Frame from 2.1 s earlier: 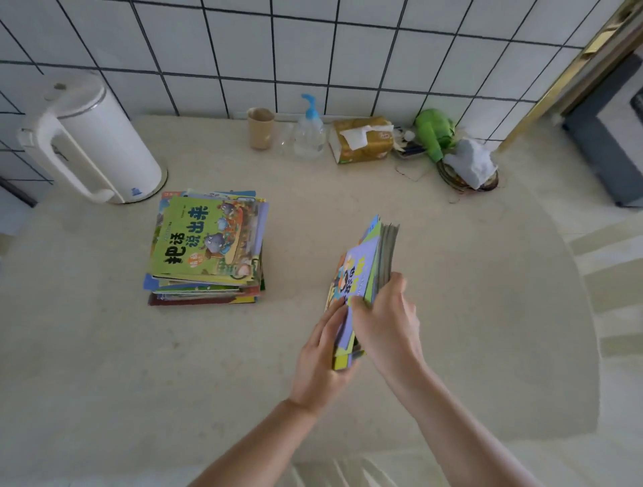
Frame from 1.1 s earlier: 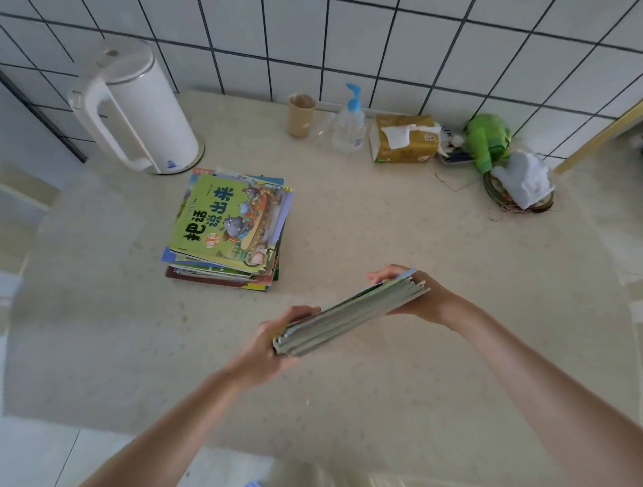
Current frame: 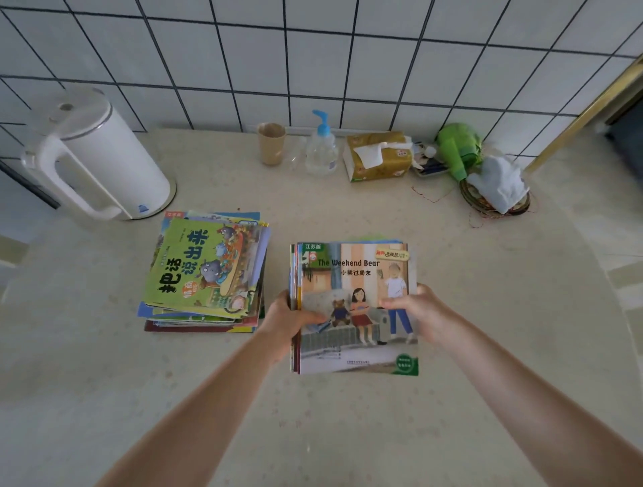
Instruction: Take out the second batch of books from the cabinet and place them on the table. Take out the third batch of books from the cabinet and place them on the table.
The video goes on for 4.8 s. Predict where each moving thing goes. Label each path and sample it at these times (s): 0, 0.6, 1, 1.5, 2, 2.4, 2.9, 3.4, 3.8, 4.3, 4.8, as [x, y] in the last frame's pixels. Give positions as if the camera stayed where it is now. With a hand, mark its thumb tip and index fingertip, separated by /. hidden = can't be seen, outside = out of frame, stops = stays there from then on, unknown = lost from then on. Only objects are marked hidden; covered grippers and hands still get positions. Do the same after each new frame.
stack of picture books with The Weekend Bear cover: [355, 307] [335, 283] [332, 284] [323, 283] [323, 283] [323, 283] hidden hidden hidden hidden hidden
left hand: [328, 324]/[311, 302] [317, 280]/[283, 261] [314, 292]/[288, 251] [321, 309]/[316, 276] [332, 372]/[342, 353] outside outside unknown
right hand: [378, 307]/[380, 290] [347, 285]/[354, 273] [353, 287]/[374, 260] [376, 292]/[384, 264] [414, 422]/[427, 397] outside unknown

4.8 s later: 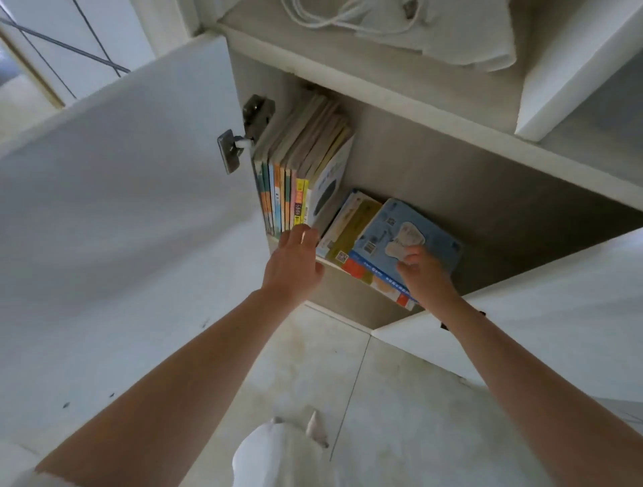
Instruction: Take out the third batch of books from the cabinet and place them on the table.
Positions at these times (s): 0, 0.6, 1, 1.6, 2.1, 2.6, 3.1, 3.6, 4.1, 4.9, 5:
bundle of white, yellow and red books: [320, 171] [320, 171] [320, 171] [320, 171] [340, 170] [347, 180] [329, 173] [326, 222] [313, 278] outside outside
bundle of picture books with blue covers: [397, 249] [400, 253] [376, 241] [396, 225] [373, 193] [362, 200] [353, 204] [378, 244] [416, 289] outside outside
left hand: [319, 258]/[318, 228] [331, 216]/[318, 175] [327, 216]/[308, 187] [327, 220]/[306, 181] [349, 216]/[329, 183] [347, 211]/[327, 180] [331, 198]/[315, 182] [329, 238]/[316, 218] [312, 291]/[303, 264] outside outside
right hand: [399, 263]/[404, 254] [409, 259]/[437, 263] [396, 259]/[410, 256] [394, 224]/[392, 226] [358, 185]/[386, 179] [356, 186]/[385, 172] [347, 204]/[367, 188] [377, 237]/[396, 226] [413, 290]/[425, 257] outside outside

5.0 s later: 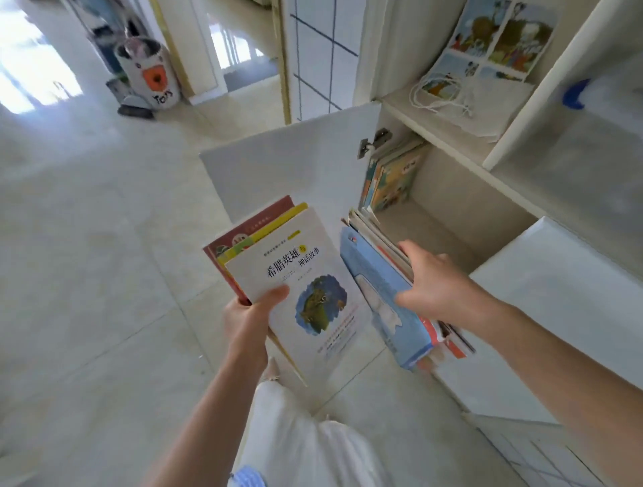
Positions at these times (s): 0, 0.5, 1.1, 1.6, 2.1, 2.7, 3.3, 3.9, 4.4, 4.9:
bundle of white, yellow and red books: [296, 291] outside hidden hidden hidden hidden hidden hidden hidden hidden
bundle of picture books with blue covers: [394, 291] [158, 432] outside hidden hidden hidden hidden hidden hidden hidden
left hand: [287, 294]/[276, 282] outside unknown
right hand: [408, 290]/[395, 244] [171, 428]/[134, 396] outside unknown

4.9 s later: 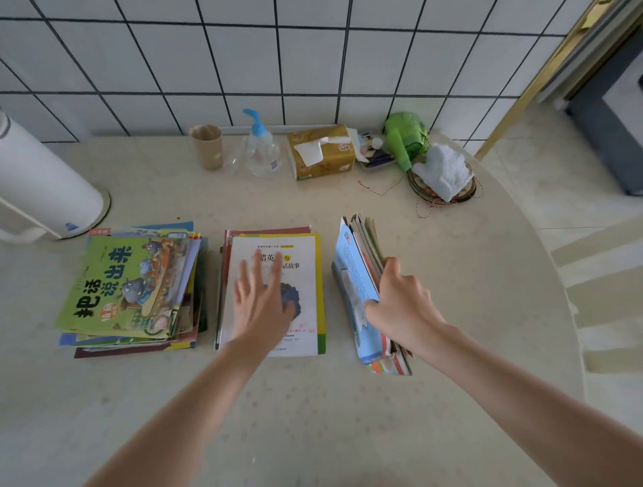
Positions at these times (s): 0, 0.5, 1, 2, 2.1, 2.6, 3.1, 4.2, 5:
bundle of picture books with blue covers: [364, 291] [363, 295] [358, 294] [363, 292] [366, 294] [369, 321] [371, 348] [283, 295] [273, 288]
left hand: [291, 298]/[276, 252] [378, 383]/[354, 294] [385, 361]/[352, 302] [374, 358]/[357, 309] [374, 358]/[363, 309] [349, 384]/[341, 334] [349, 390]/[317, 361] [248, 289]/[218, 277] [251, 287]/[222, 245]
right hand: [383, 299]/[386, 286] [357, 295]/[381, 280] [376, 331]/[366, 301] [378, 282]/[350, 236] [378, 281]/[348, 233] [408, 315]/[392, 280] [401, 355]/[394, 308] [313, 263]/[330, 254] [295, 288]/[312, 260]

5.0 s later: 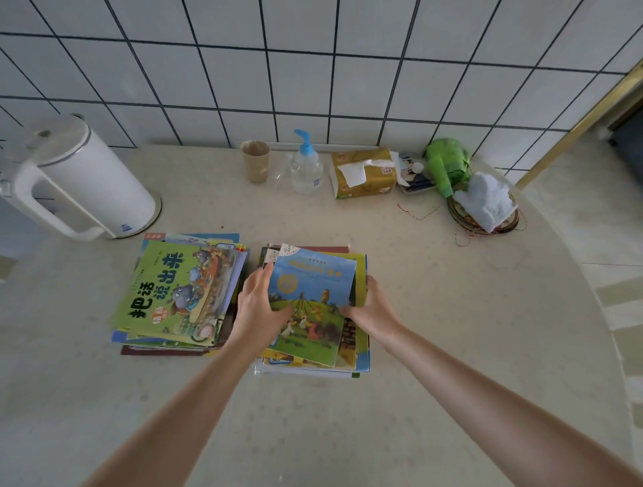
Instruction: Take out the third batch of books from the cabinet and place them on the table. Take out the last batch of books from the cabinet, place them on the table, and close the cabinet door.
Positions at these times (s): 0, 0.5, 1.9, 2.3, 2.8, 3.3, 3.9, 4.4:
left hand: [293, 304]/[269, 261] [308, 329]/[302, 295] unknown
right hand: [336, 310]/[353, 281] [391, 343]/[398, 312] unknown

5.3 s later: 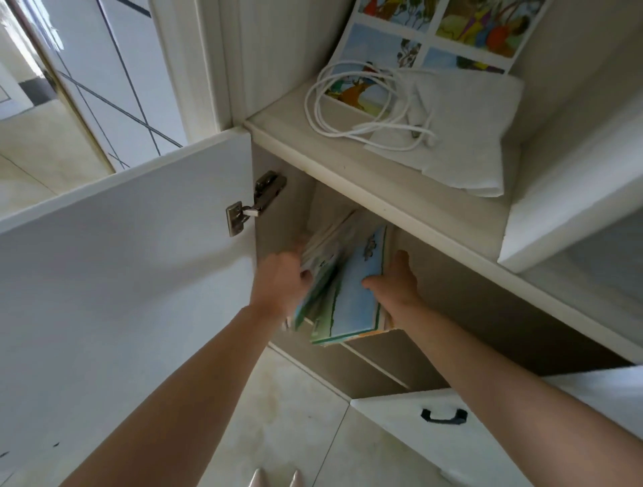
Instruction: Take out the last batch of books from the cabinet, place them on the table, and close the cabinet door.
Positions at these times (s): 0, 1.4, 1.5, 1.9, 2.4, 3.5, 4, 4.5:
bundle of textbooks with green English cover: [321, 266] outside outside hidden hidden hidden hidden hidden
bundle of textbooks with light blue and orange covers: [357, 289] outside outside hidden hidden hidden hidden hidden

